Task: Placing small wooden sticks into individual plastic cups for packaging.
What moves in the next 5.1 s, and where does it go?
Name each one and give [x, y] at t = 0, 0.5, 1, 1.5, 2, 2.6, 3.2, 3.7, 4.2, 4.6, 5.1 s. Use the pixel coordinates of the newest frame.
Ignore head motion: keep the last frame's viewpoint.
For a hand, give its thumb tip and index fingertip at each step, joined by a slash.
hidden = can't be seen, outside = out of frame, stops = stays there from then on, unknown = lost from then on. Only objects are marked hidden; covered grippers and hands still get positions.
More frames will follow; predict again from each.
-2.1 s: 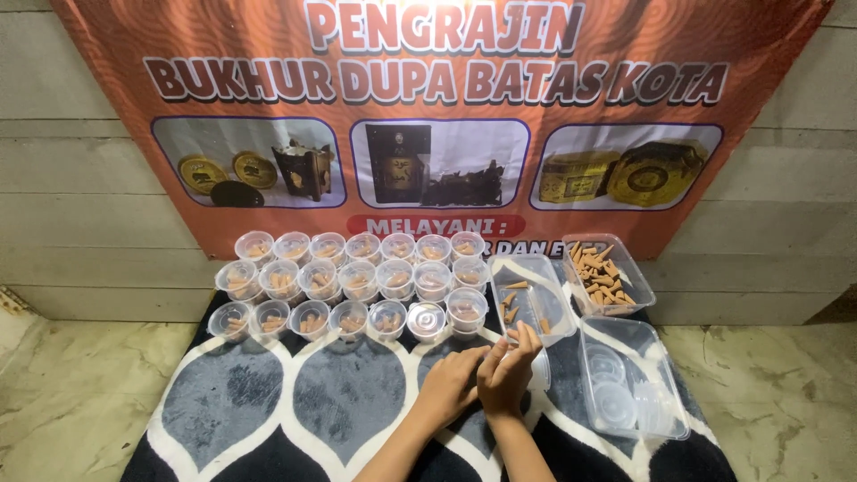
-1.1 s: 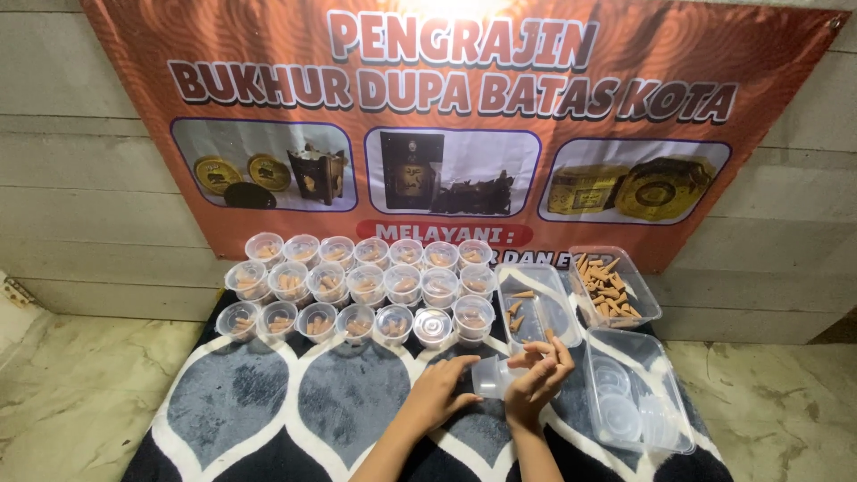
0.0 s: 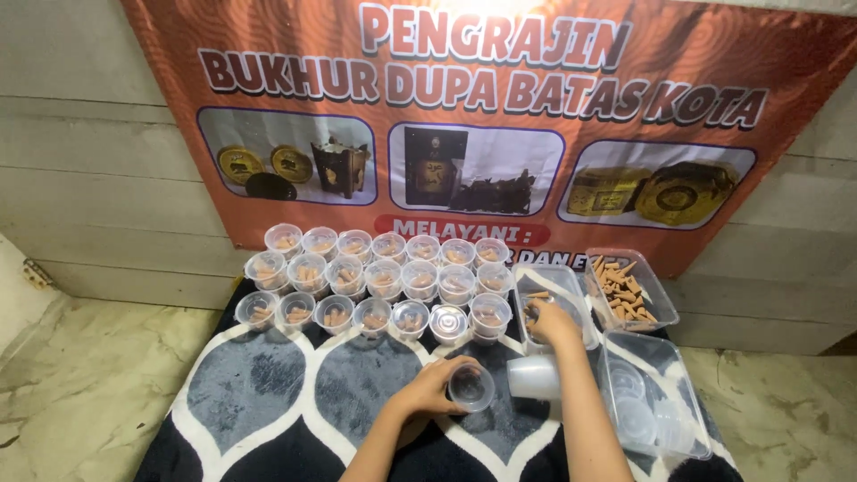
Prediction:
small brown wooden cones: [530, 323] [531, 316] [489, 346] [468, 393] [468, 393] [469, 393] [474, 385] [467, 370] hidden hidden hidden
small brown wooden cone: [569, 335] [569, 335] [569, 335] [569, 335] hidden hidden [545, 321] [533, 341] [478, 374] hidden hidden
left hand: [472, 413]/[482, 371] [472, 411]/[483, 367] [473, 411]/[480, 370] [473, 410]/[481, 368] [473, 410]/[483, 365] [474, 410]/[482, 367] [483, 407]/[479, 359] stops
right hand: [532, 327]/[526, 304] [535, 324]/[533, 315] [484, 359]/[481, 355] [499, 354]/[501, 352] [548, 338]/[552, 333] [553, 328]/[556, 349] [552, 327]/[547, 319] [541, 341]/[536, 340] [493, 376]/[478, 377] [555, 320]/[543, 310] [541, 349]/[534, 315]

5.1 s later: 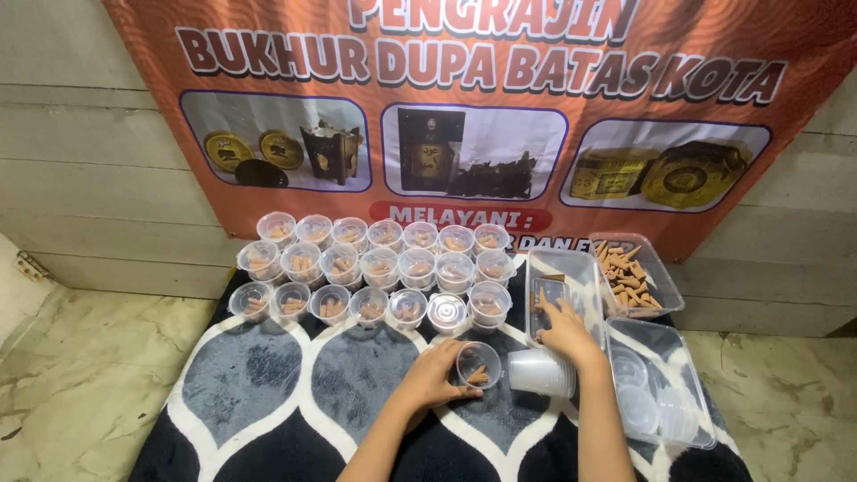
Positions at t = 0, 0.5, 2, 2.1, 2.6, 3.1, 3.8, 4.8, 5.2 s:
small brown wooden cone: [541, 297] [548, 310] [471, 360] hidden hidden hidden hidden hidden hidden
small brown wooden cone: [529, 305] [529, 305] [529, 305] [529, 305] [529, 305] [534, 312] [540, 321] [536, 306] [484, 353]
right hand: [542, 337]/[535, 302] [550, 314]/[548, 317] [493, 364]/[488, 365] [505, 336]/[498, 340] [549, 316]/[551, 291] [534, 330]/[532, 298] [534, 330]/[529, 322] [539, 313]/[544, 311] [494, 356]/[500, 356]

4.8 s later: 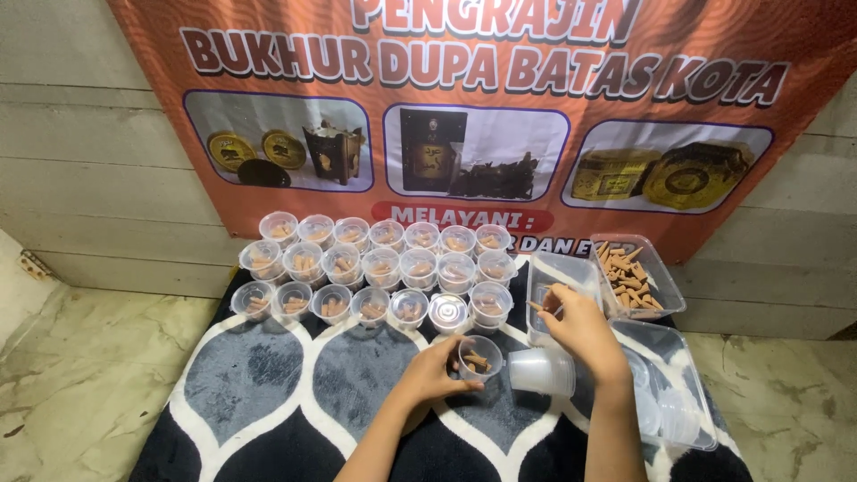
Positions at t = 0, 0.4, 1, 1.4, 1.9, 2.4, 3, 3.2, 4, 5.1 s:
clear rectangular plastic tub: [564, 297] [564, 297] [564, 297] [569, 298] [576, 290] [571, 287] [580, 291] [576, 284] [581, 283] [555, 282]
small brown wooden cone: [537, 307] [485, 354] hidden hidden hidden hidden hidden hidden hidden hidden
small brown wooden cone: [558, 281] [558, 281] [558, 281] [558, 281] [558, 281] [550, 303] [545, 321] [537, 318] [540, 302] [447, 347]
right hand: [540, 314]/[545, 313] [495, 357]/[501, 357] [562, 299]/[560, 298] [533, 335]/[564, 279] [535, 315]/[568, 267] [533, 315]/[552, 279] [572, 329]/[549, 314] [564, 316]/[548, 317] [579, 324]/[548, 310] [491, 362]/[486, 353]

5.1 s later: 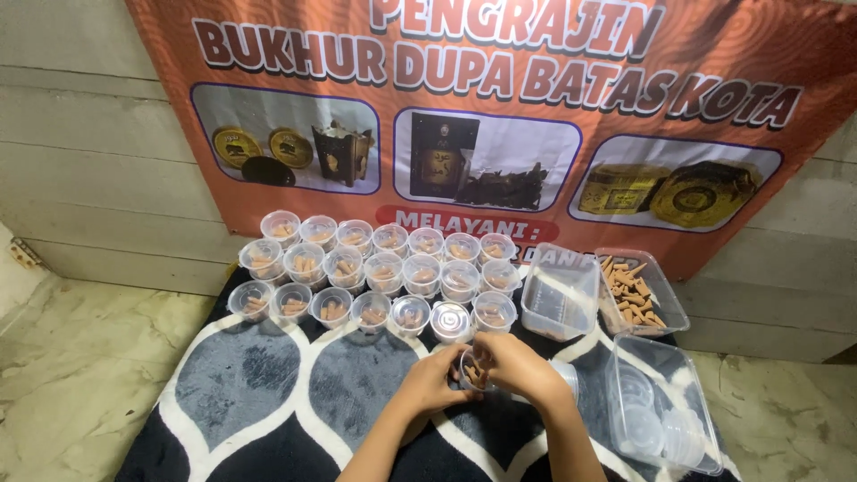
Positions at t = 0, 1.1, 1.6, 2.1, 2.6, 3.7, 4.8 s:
small clear plastic cup: [475, 368] [476, 364] [478, 365] [475, 360] [471, 360] [465, 382] [468, 376]
round clear plastic lid: hidden [639, 419] [643, 391] [487, 355] [474, 355] [464, 378] [470, 372]
left hand: [482, 399]/[475, 350] [482, 395]/[473, 340] [484, 395]/[475, 343] [484, 387]/[473, 343] [474, 385]/[470, 349] [463, 368]/[476, 355] [468, 355]/[469, 363]
right hand: [492, 375]/[487, 365] [655, 412]/[622, 404] [644, 383]/[639, 384] [499, 373]/[482, 362] [471, 381]/[473, 373] [477, 374]/[482, 348] [478, 361]/[474, 354]

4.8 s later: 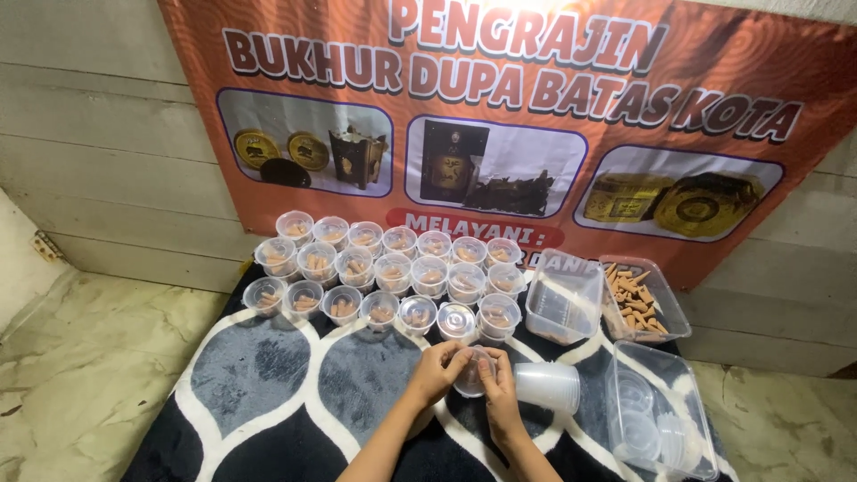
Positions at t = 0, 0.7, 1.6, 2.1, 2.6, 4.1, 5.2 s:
small clear plastic cup: [471, 374] [477, 362] [470, 366] [468, 356] stops
round clear plastic lid: [473, 370] [478, 357] [470, 362] [469, 351] stops
left hand: [472, 353]/[472, 361] [467, 351]/[470, 354] [473, 357]/[471, 347] [465, 351]/[467, 335] [468, 355]/[470, 339] [469, 356]/[469, 348] [462, 353]/[462, 343]
right hand: [481, 359]/[477, 353] [495, 359]/[491, 338] [474, 362]/[478, 338] [481, 362]/[491, 357] [472, 363]/[479, 341] [482, 363]/[493, 338] [479, 364]/[483, 344]

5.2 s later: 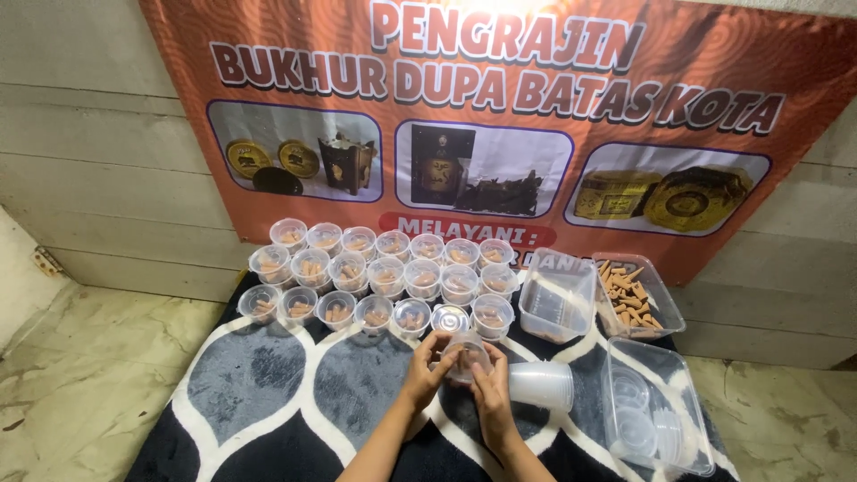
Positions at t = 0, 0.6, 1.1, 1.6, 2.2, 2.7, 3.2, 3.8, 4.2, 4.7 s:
left hand: [457, 353]/[458, 344] [468, 361]/[465, 346] [458, 353]/[458, 340] [465, 358]/[464, 346] [460, 355]/[459, 340] [466, 364]/[465, 347] [460, 354]/[461, 349] [472, 372]/[468, 348] [456, 353]/[458, 337] [460, 361]/[463, 345]

